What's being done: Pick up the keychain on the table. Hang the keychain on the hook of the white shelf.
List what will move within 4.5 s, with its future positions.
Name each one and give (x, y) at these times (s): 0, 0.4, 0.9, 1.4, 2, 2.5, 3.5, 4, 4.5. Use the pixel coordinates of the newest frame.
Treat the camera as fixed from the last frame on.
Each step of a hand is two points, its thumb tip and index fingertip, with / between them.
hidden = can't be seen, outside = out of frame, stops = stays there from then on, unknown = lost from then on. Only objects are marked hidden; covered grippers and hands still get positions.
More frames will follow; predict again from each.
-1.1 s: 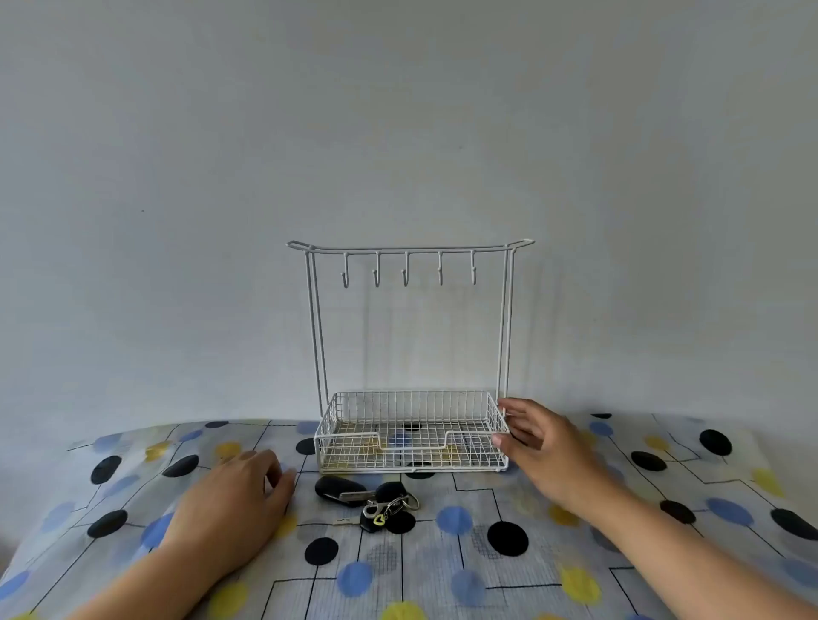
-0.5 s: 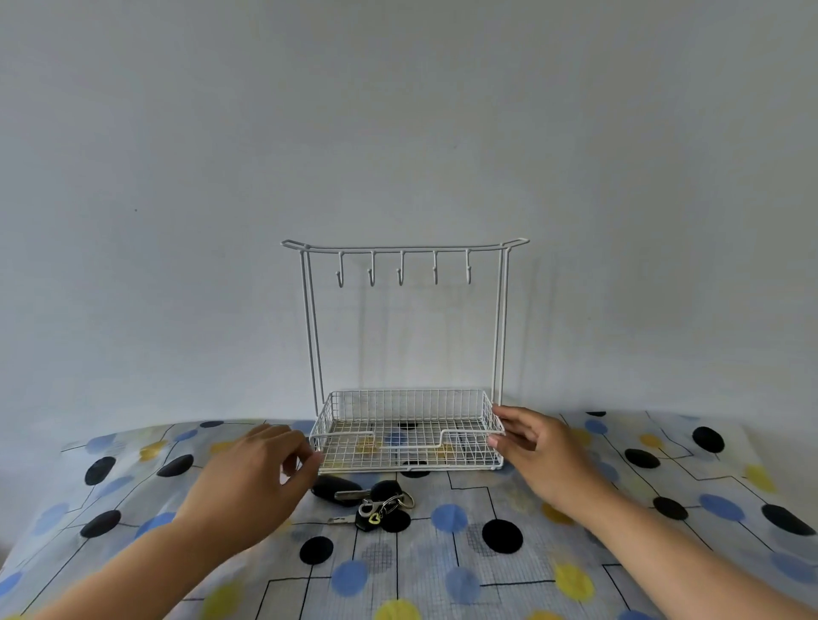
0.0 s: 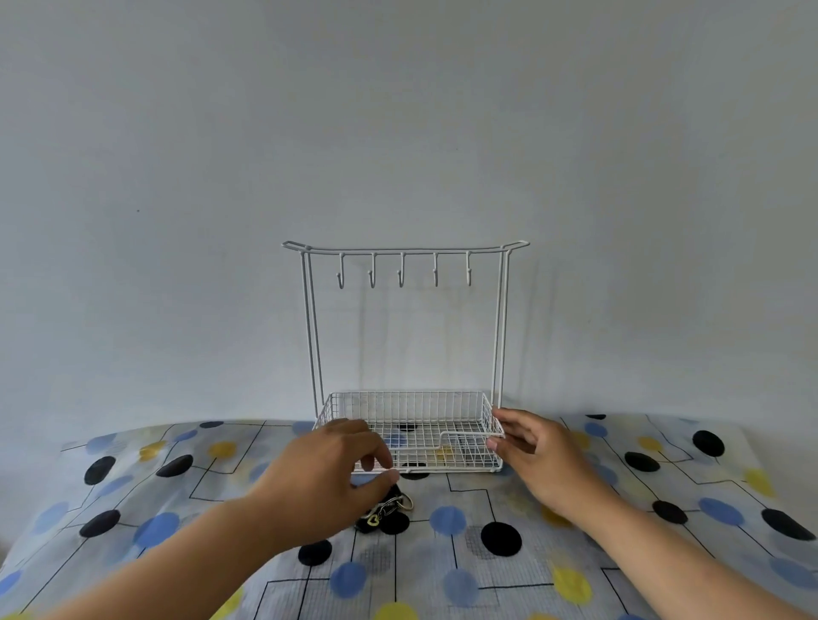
keychain with black fob and keys: (381, 506) (386, 502) (371, 488) (382, 472) (392, 435) (402, 353) (406, 334) (398, 337) (399, 338)
left hand: (398, 471)/(389, 466) (396, 496)/(383, 495) (385, 451)/(374, 457) (379, 420)/(375, 434) (389, 371)/(387, 383) (394, 291)/(394, 307) (384, 281)/(390, 301) (376, 295)/(383, 311) (366, 396)/(369, 394)

